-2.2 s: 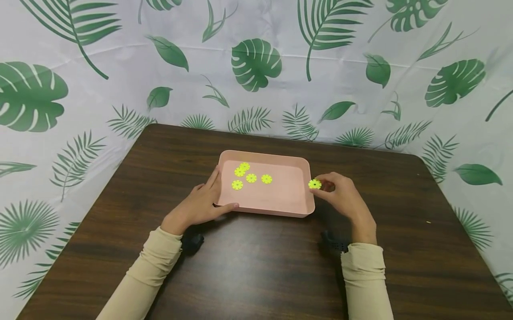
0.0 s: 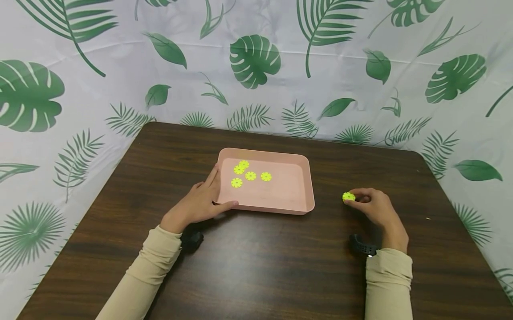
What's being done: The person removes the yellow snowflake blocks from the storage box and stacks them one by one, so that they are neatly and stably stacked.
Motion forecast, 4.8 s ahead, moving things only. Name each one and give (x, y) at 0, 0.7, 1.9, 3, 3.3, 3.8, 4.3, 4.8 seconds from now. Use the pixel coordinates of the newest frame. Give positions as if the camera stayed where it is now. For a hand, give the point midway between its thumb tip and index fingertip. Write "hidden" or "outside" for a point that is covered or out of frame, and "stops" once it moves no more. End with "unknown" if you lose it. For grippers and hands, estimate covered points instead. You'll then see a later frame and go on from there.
right hand: (350, 197) (350, 197) (352, 196) (300, 174) (281, 171) (265, 172) (266, 177) (267, 178)

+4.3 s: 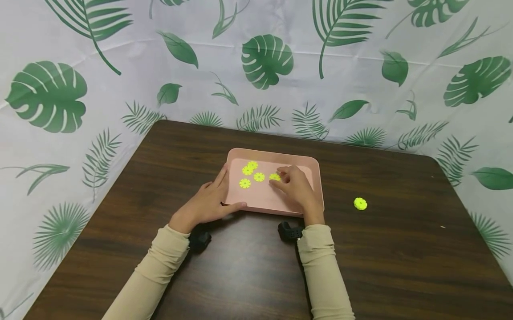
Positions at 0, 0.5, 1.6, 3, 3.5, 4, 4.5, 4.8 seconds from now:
yellow snowflake block: (275, 178) (275, 178) (275, 180) (288, 174) (303, 174) (327, 181) (358, 186) (365, 193)
right hand: (275, 178) (276, 180) (277, 181) (288, 177) (304, 176) (329, 182) (359, 187) (366, 194)

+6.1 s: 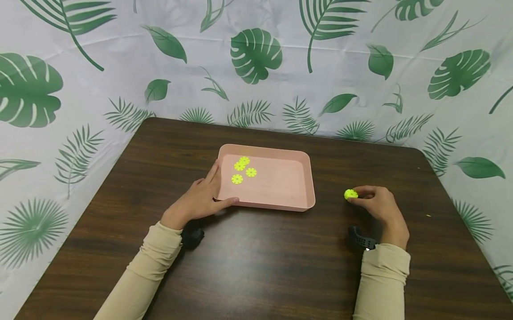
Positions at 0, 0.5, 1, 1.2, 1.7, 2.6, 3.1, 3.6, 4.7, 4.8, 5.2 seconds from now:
right hand: (354, 194) (353, 194) (353, 195) (353, 195) (353, 195) (332, 173) (292, 169) (263, 167) (236, 180) stops

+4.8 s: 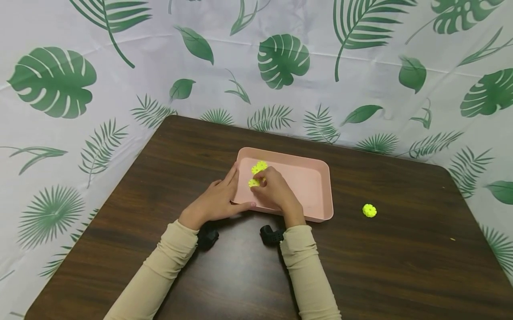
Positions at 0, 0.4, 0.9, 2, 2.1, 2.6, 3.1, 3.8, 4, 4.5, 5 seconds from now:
yellow snowflake block: (253, 183) (254, 183) (253, 184) (262, 182) (263, 182) (269, 180) (276, 179) (302, 180) (312, 183) (334, 185) (356, 188)
right hand: (255, 185) (256, 184) (254, 186) (261, 185) (263, 184) (270, 183) (278, 181) (303, 185) (313, 187) (336, 188) (358, 189)

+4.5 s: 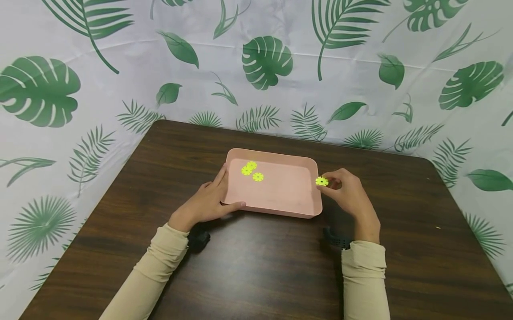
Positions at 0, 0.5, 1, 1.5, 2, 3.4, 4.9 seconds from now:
yellow snowflake block: (321, 181) (343, 183) (359, 190) (365, 199) (362, 200) (359, 200) (357, 202)
right hand: (323, 183) (344, 184) (358, 192) (366, 199) (363, 200) (360, 201) (357, 187)

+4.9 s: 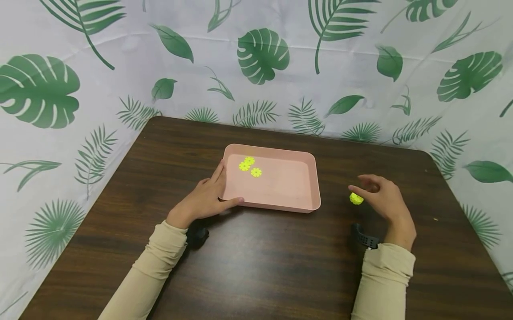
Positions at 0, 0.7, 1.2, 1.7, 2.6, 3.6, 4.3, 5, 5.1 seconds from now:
yellow snowflake block: (256, 172) (256, 172) (256, 172) (256, 172) (255, 172) (255, 173) (255, 169) (269, 167) (271, 166)
right hand: (356, 182) (311, 168) (280, 164) (265, 163) (256, 173) (256, 175) (257, 173) (269, 170) (271, 170)

